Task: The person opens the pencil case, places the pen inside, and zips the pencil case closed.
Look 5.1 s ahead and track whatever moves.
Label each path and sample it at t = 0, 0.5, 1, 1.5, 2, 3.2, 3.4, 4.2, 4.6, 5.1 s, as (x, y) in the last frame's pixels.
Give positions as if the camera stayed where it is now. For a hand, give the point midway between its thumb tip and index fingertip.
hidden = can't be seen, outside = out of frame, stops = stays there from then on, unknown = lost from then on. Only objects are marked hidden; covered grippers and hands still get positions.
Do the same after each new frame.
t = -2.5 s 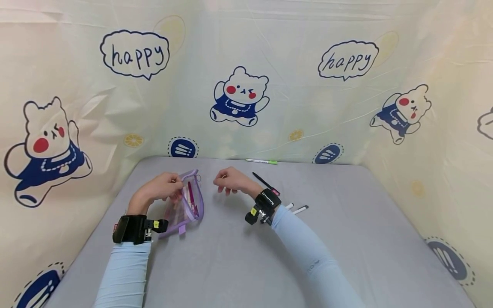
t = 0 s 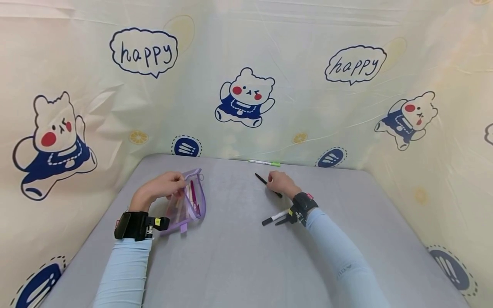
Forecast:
black pen: (268, 185) (268, 184) (268, 186) (268, 186) (262, 186) (250, 185) (246, 185) (237, 188) (230, 191) (217, 194)
right hand: (262, 184) (261, 187) (261, 187) (261, 187) (254, 187) (242, 187) (239, 187) (229, 190) (223, 193) (210, 195)

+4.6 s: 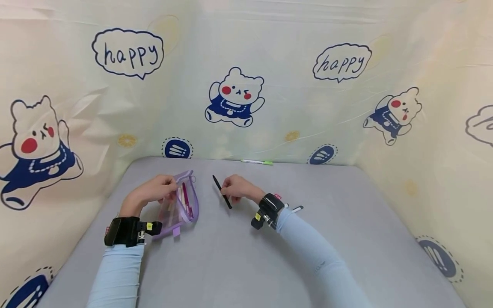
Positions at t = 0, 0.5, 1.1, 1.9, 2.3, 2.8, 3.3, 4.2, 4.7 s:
black pen: (222, 192) (209, 195) (193, 196) (185, 197) hidden hidden hidden hidden hidden
right hand: (215, 193) (202, 197) (186, 199) (175, 197) (178, 196) (185, 192) (197, 187) (230, 165) (244, 160)

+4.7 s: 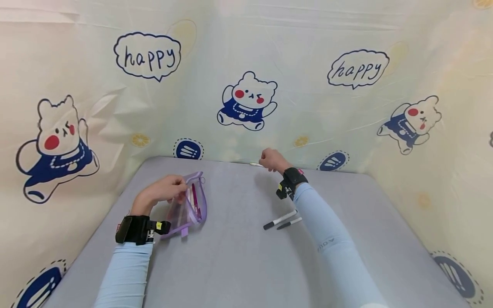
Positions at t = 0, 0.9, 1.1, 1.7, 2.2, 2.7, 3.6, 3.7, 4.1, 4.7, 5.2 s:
white pen with green cap: (260, 165) (260, 165) (260, 165) (263, 166) (264, 167) (264, 165) (253, 169) (249, 170) (238, 174) (218, 188) (201, 201)
right hand: (254, 163) (263, 164) (262, 166) (263, 168) (263, 169) (262, 171) (248, 174) (245, 175) (232, 179) (212, 194) (195, 205)

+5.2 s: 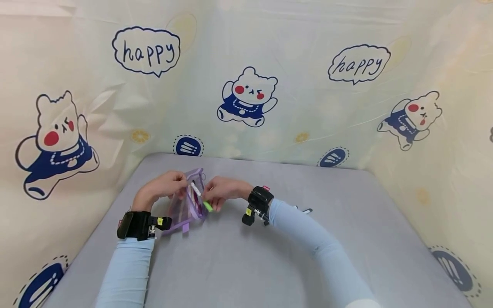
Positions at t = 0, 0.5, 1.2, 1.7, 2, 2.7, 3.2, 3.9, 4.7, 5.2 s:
thick white marker with black cap: (278, 214) (278, 214) (278, 214) (278, 214) (278, 214) (278, 214) (278, 214) (273, 214) (268, 203) (257, 201)
right hand: (196, 202) (189, 193) (205, 190) (220, 191) (231, 194) (256, 205) (270, 213) (271, 215) (260, 207) (242, 202)

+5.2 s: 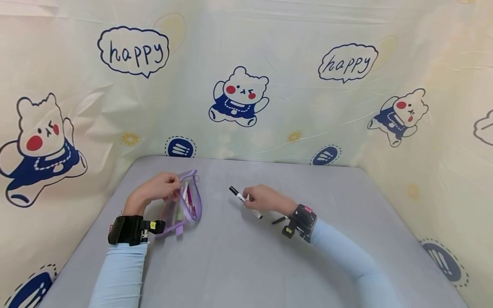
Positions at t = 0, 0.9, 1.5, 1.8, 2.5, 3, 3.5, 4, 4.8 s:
thick white marker with black cap: (246, 202) (220, 195) (199, 197) (194, 195) (184, 198) hidden hidden hidden hidden
right hand: (236, 202) (213, 196) (194, 198) (189, 195) (180, 194) (185, 189) (197, 191) (220, 192) (253, 202)

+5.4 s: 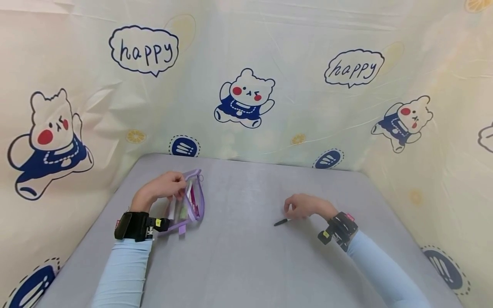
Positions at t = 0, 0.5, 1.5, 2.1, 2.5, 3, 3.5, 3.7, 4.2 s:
slim white pen with black cap: (288, 219) (291, 221) (288, 205) (259, 194) (234, 193) (213, 192) (198, 194) (196, 196) (197, 199)
right hand: (279, 215) (283, 220) (278, 207) (246, 198) (223, 197) (202, 195) (190, 193) (190, 192) (197, 193)

